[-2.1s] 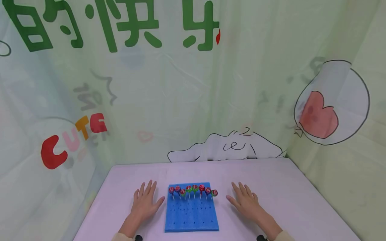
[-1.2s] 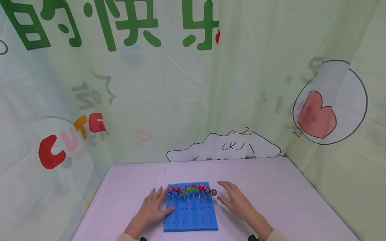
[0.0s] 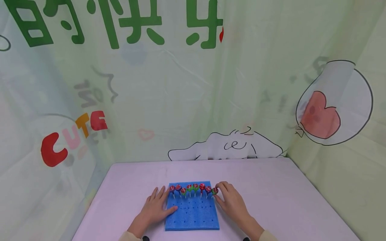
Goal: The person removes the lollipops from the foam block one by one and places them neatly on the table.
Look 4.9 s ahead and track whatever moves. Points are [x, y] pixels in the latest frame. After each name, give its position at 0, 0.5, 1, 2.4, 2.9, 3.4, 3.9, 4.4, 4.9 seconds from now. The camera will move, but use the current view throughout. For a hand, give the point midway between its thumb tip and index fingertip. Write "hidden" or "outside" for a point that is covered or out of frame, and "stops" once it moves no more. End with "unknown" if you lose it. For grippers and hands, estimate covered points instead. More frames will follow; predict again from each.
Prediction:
green lollipop: [215, 191] [215, 191] [215, 191] [217, 185] [219, 186] [220, 187] [222, 188] [228, 192] [231, 195]
right hand: [224, 192] [224, 192] [224, 191] [226, 186] [228, 187] [229, 189] [231, 190] [236, 194] [240, 196]

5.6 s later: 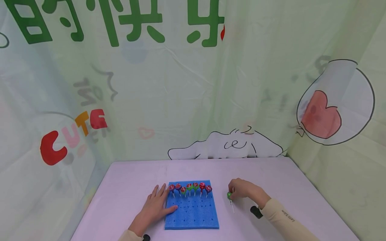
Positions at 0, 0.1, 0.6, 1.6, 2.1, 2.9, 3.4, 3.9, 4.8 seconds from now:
right hand: [240, 196] [240, 196] [239, 195] [234, 190] [228, 188] [217, 188] stops

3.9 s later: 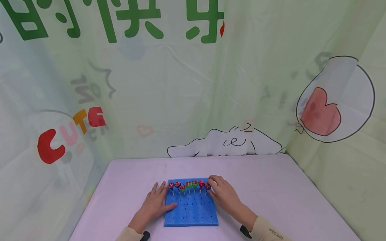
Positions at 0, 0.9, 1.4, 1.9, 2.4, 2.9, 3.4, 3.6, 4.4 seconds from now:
purple lollipop: [208, 187] [208, 185] [209, 183] [210, 185] [209, 193] [212, 192] [220, 189] [223, 189] [234, 190]
right hand: [216, 187] [216, 186] [217, 184] [218, 186] [218, 192] [221, 191] [229, 189] [232, 188] [243, 189]

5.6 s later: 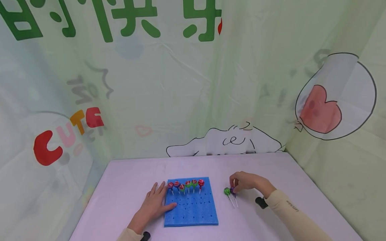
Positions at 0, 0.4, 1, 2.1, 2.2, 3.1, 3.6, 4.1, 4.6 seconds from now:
right hand: [242, 190] [242, 190] [242, 189] [236, 184] [235, 183] [219, 184] [213, 184] [210, 183] [209, 183]

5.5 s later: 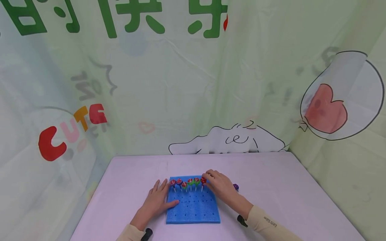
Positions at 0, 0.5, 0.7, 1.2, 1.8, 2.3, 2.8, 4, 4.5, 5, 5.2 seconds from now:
red lollipop: [204, 181] [205, 177] [205, 177] [205, 180] [206, 184] [211, 185] [216, 184] [230, 179] [238, 177] [241, 184] [242, 185]
right hand: [212, 181] [214, 178] [214, 177] [213, 181] [214, 185] [218, 186] [225, 184] [239, 180] [246, 180] [250, 185] [251, 186]

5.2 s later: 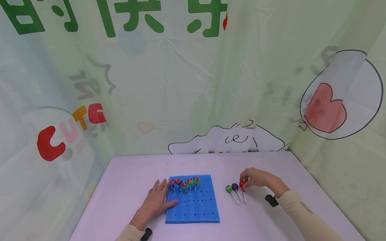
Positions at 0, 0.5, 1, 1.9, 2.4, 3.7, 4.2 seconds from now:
right hand: [250, 186] [250, 187] [250, 187] [250, 186] [247, 184] [223, 177] [218, 178]

